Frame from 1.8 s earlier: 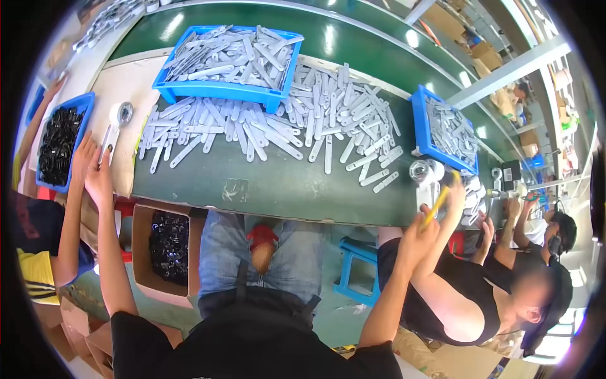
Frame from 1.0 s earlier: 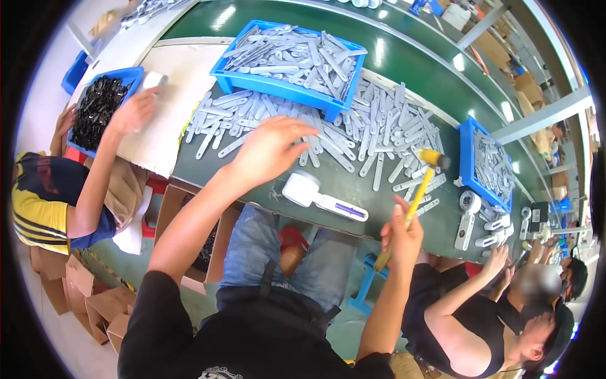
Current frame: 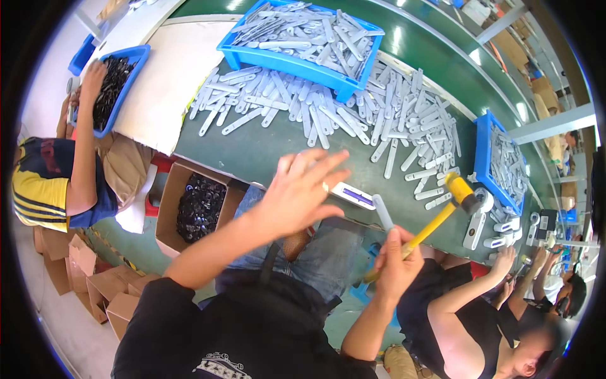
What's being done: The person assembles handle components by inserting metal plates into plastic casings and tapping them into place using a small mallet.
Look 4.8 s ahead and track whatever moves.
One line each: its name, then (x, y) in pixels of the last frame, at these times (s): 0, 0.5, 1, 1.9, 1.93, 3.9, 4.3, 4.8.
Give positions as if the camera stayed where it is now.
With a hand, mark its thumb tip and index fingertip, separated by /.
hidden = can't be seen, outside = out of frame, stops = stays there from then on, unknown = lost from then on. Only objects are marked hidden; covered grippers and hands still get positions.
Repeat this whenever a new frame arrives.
yellow mallet: (431, 227) (386, 177) (385, 178) (390, 181) (389, 181) (389, 217) (412, 220) (399, 216)
white handheld fan casing: (339, 190) (323, 176) (331, 173) (339, 178) (339, 179) (346, 167) (343, 163) (342, 161)
grey metal plate: (383, 212) (350, 187) (354, 190) (349, 186) (349, 186) (336, 166) stops
left hand: (340, 207)/(343, 183) (337, 196)/(345, 164) (338, 195)/(335, 182) (335, 186)/(356, 194) (335, 186)/(356, 194) (316, 182)/(331, 166) (315, 177)/(327, 166) (313, 175)/(328, 166)
right hand: (392, 231)/(390, 228) (365, 196)/(364, 189) (366, 193)/(364, 191) (367, 193)/(362, 193) (370, 195)/(367, 192) (376, 257)/(391, 226) (378, 256)/(399, 226) (371, 261)/(393, 227)

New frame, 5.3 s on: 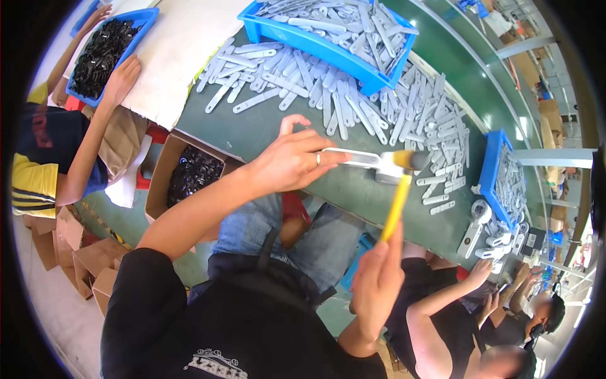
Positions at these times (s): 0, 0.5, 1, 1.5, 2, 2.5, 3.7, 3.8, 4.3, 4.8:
yellow mallet: (396, 207) (383, 204) (359, 199) (466, 247) (477, 257) (405, 191) (423, 209) (431, 212) (439, 226) (417, 204)
white handheld fan casing: (372, 162) (367, 160) (377, 162) (355, 140) (175, 49) (181, 41) hidden hidden hidden hidden
white handheld fan casing: (474, 227) (474, 227) (474, 227) (474, 227) (481, 233) (350, 175) (349, 174) (349, 174) (351, 178) (345, 174)
grey metal plate: (353, 158) (351, 158) (345, 156) (316, 136) (163, 62) hidden hidden hidden hidden hidden
grey metal plate: hidden hidden hidden hidden hidden hidden (346, 114) (373, 133) (413, 205) (383, 190)
left hand: (329, 167)/(346, 159) (332, 168)/(346, 123) (333, 168)/(346, 126) (296, 139)/(306, 123) (156, 76)/(151, 69) (273, 101)/(282, 85) (339, 118)/(348, 112) (339, 135)/(353, 129) (361, 201)/(377, 182) (357, 196)/(365, 188)
right hand: (377, 248)/(396, 221) (365, 242)/(383, 214) (351, 233)/(371, 201) (447, 253)/(457, 246) (464, 255)/(473, 250) (389, 198)/(381, 189) (391, 213)/(397, 201) (392, 214)/(400, 197) (409, 220)/(409, 215) (387, 207)/(385, 206)

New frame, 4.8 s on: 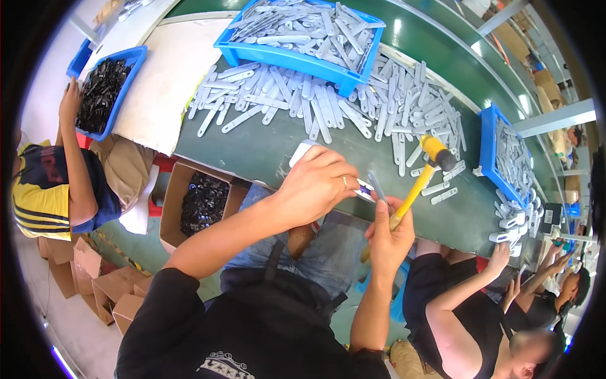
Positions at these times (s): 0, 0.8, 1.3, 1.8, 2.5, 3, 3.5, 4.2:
yellow mallet: (413, 194) (397, 185) (418, 190) (382, 171) (389, 181) (402, 193) (381, 242) (420, 243)
white handheld fan casing: (336, 175) (336, 180) (344, 176) (341, 177) (335, 182) (343, 181) (345, 182) (377, 185)
grey metal plate: (376, 186) (367, 184) (371, 190) (351, 186) (347, 187) (356, 189) (357, 189) (354, 207)
left hand: (350, 195)/(355, 185) (335, 193)/(339, 183) (341, 189)/(352, 158) (336, 189)/(341, 174) (332, 186)/(344, 180) (335, 186)/(353, 188) (336, 188)/(354, 188) (362, 197)/(372, 199)
right hand: (382, 201)/(381, 202) (377, 201)/(380, 195) (388, 203)/(383, 194) (363, 194)/(361, 186) (366, 189)/(358, 188) (393, 215)/(396, 199) (372, 271)/(382, 246) (404, 271)/(414, 244)

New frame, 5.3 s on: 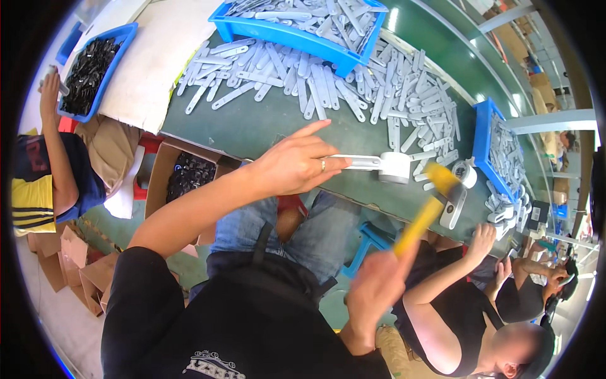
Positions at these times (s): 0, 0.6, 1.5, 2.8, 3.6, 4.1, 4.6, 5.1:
yellow mallet: (419, 226) (408, 229) (362, 204) (478, 228) (413, 188) (423, 212) (389, 159) (383, 152)
white handheld fan casing: (375, 165) (369, 164) (352, 161) (142, 63) (138, 55) stops
white handheld fan casing: (458, 191) (458, 191) (458, 191) (478, 204) (326, 156) (326, 156) (323, 147) (330, 151)
grey metal plate: (354, 163) (349, 163) (339, 159) (136, 74) hidden hidden hidden hidden
grey metal plate: hidden hidden hidden hidden (213, 86) (367, 202) (345, 161) (348, 166)
left hand: (334, 171)/(350, 164) (329, 175)/(344, 152) (332, 169)/(325, 101) (128, 84)/(122, 80) (193, 100)/(193, 95) (336, 184)/(341, 156) (325, 166)/(343, 122) (330, 168)/(326, 156)
right hand: (381, 254)/(413, 229) (373, 273)/(400, 239) (349, 246)/(367, 208) (460, 224)/(475, 218) (390, 190)/(390, 177) (383, 218)/(382, 212) (362, 171)/(360, 165) (362, 170)/(361, 166)

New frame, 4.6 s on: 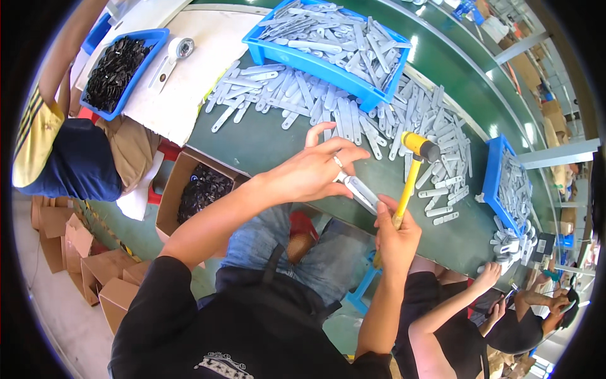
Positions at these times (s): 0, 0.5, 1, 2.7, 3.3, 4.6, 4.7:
yellow mallet: (406, 194) (401, 187) (401, 194) (390, 238) (405, 253) (422, 217) (416, 212)
white handheld fan casing: (347, 180) (352, 184) (353, 186) (356, 187) (360, 189) (171, 64) (171, 64)
white handheld fan casing: hidden (473, 235) (473, 235) (473, 235) (473, 235) (358, 200) (352, 195)
left hand: (345, 197)/(367, 156) (350, 199)/(347, 188) (346, 198)/(355, 187) (353, 194)/(389, 136) (358, 196)/(394, 139) (260, 86)/(270, 68) (272, 95)/(285, 79)
right hand: (379, 204)/(378, 198) (379, 203)/(379, 199) (376, 203)/(369, 200) (367, 272)/(390, 242) (381, 278)/(400, 254) (404, 226)/(398, 218) (401, 218)/(392, 212)

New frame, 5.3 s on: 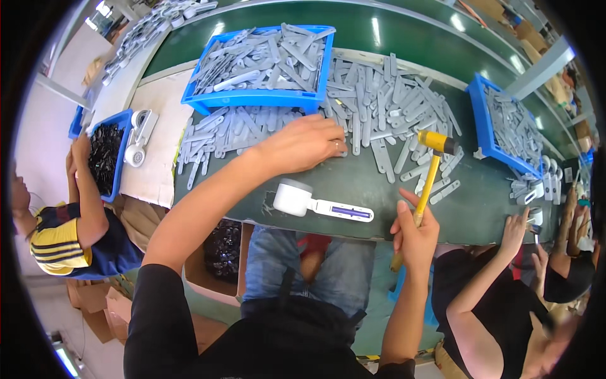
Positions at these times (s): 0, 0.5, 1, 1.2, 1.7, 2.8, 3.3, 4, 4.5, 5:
yellow mallet: (424, 192) (426, 232) (441, 225) (402, 193) (379, 184) (384, 187) (412, 259) (382, 251) (395, 246) (406, 236)
white handheld fan casing: (320, 205) (320, 205) (326, 199) (322, 195) (330, 200) (328, 197) (338, 200) (332, 200) (333, 188) (339, 181)
grey metal plate: (341, 142) (370, 227) (391, 218) (355, 204) (349, 207) (341, 200) (352, 204) (346, 204) (313, 203) (323, 182)
left hand: (333, 155)/(341, 148) (351, 225)/(359, 210) (323, 213)/(324, 192) (327, 212)/(332, 178) (327, 211)/(326, 201) (326, 206)/(345, 211) (328, 207)/(350, 208) (327, 206)/(348, 199) (309, 211)/(321, 193) (306, 199)/(316, 184)
right hand: (400, 203)/(398, 193) (380, 243)/(382, 225) (406, 233)/(402, 227) (374, 215)/(372, 212) (364, 210)/(364, 206) (357, 203)/(353, 202) (394, 297)/(404, 269) (379, 283)/(386, 259) (384, 279)/(399, 245) (373, 273)/(395, 238)

